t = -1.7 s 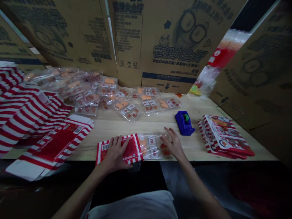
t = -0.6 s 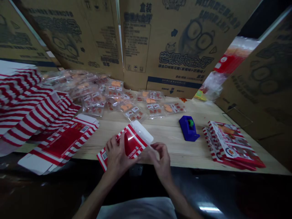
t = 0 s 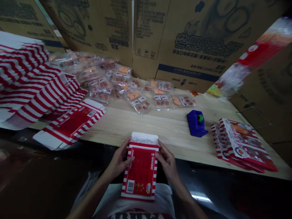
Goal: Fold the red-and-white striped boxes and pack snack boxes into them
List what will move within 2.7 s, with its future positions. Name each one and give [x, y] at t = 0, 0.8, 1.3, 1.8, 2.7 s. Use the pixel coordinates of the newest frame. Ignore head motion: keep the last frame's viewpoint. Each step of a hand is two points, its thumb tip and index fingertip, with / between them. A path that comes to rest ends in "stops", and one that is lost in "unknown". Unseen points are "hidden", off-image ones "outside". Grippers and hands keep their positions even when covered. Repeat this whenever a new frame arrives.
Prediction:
red-and-white striped box: [141, 168] [138, 175] [140, 177] [139, 180] [141, 172]
left hand: [134, 156]/[132, 139] [132, 147]/[132, 143] [134, 149]/[135, 149] [135, 153]/[135, 152] [133, 151]/[133, 150]
right hand: [156, 152]/[157, 141] [152, 149]/[149, 148] [151, 152]/[151, 150] [153, 156]/[153, 155] [204, 125]/[203, 130]

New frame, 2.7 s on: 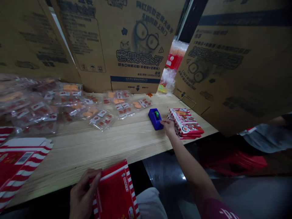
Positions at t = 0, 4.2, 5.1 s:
red-and-white striped box: [11, 170] [107, 147] [104, 172]
left hand: [99, 177]/[100, 177] [102, 167]/[99, 154] [96, 165]/[101, 162]

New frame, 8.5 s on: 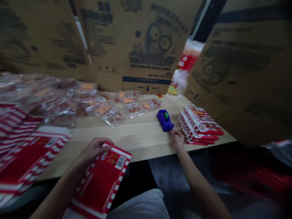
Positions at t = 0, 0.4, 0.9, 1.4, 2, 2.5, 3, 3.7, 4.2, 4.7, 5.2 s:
red-and-white striped box: [100, 181] [100, 188] [97, 196] [94, 166] [97, 171] [96, 162] [100, 154] [103, 157] [104, 145] [117, 187] [116, 191]
clear snack packet: [109, 114] [109, 114] [109, 114] [107, 114] [129, 136] [140, 127] [138, 152] [140, 147] hidden hidden hidden
left hand: [114, 148]/[112, 147] [118, 153]/[118, 151] [114, 159]/[116, 157] [61, 154]/[57, 155] [86, 196]/[105, 155] [99, 182]/[105, 146] [109, 164]/[105, 140] [109, 175]/[110, 143] [116, 156]/[100, 136] [108, 170]/[105, 154] [109, 174]/[109, 162]
right hand: [171, 130]/[173, 133] [123, 158]/[130, 158] [119, 166]/[116, 161] [114, 132]/[110, 121] [129, 147]/[120, 139] [138, 118]/[135, 108] [133, 138]/[125, 136] [150, 137]/[149, 132] [127, 144]/[134, 138] [131, 162]/[132, 150] [130, 162]/[129, 159]

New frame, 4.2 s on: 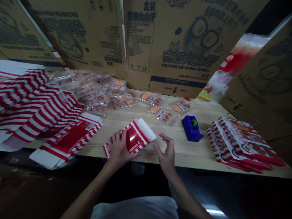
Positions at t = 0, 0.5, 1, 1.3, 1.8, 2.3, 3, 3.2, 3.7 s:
red-and-white striped box: [129, 140] [137, 183] [136, 187] [135, 189] [134, 192] [135, 190] [145, 182] [146, 181] [147, 180]
left hand: [138, 153]/[126, 131] [132, 164]/[129, 148] [133, 169]/[132, 157] [130, 159]/[128, 163] [129, 161]/[131, 165] [130, 161]/[131, 163] [133, 160]/[130, 160] stops
right hand: [152, 145]/[159, 140] [153, 163]/[154, 151] [151, 163]/[150, 159] [150, 159]/[151, 162] [147, 163]/[146, 164] [148, 160]/[147, 161] [198, 134]/[199, 132] [198, 130]/[199, 134] [201, 140]/[200, 143]

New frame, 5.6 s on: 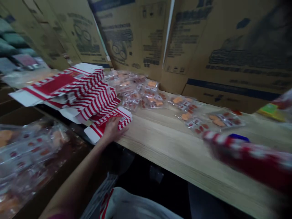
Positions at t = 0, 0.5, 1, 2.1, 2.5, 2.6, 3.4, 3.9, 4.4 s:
red-and-white striped box: [109, 123] [109, 122] [155, 132] [172, 154] [163, 172] [162, 175] [157, 183] [156, 188] [158, 188]
left hand: [129, 130]/[124, 119] [118, 128]/[111, 115] [151, 148]/[144, 121] [156, 163]/[157, 166] [155, 145]/[153, 142] [155, 145]/[153, 144] [153, 151]/[150, 152] [153, 156]/[152, 156] [153, 155]/[153, 157]

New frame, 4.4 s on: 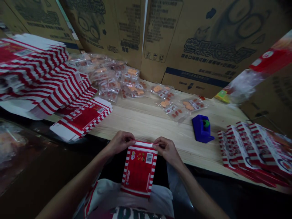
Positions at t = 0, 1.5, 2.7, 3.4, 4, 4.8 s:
red-and-white striped box: [140, 169] [140, 166] [125, 163] [132, 170] [129, 136] [128, 138]
clear snack packet: [172, 109] [172, 109] [172, 109] [172, 109] [172, 107] [170, 132]
left hand: [135, 142]/[135, 144] [136, 145]/[133, 141] [141, 136]/[140, 135] [150, 145]/[151, 145] [115, 137]/[111, 131] [128, 153]/[134, 130]
right hand: [152, 146]/[154, 146] [209, 132]/[208, 135] [172, 145]/[174, 148] [156, 153]/[147, 149] [169, 118]/[169, 112] [166, 115]/[165, 116]

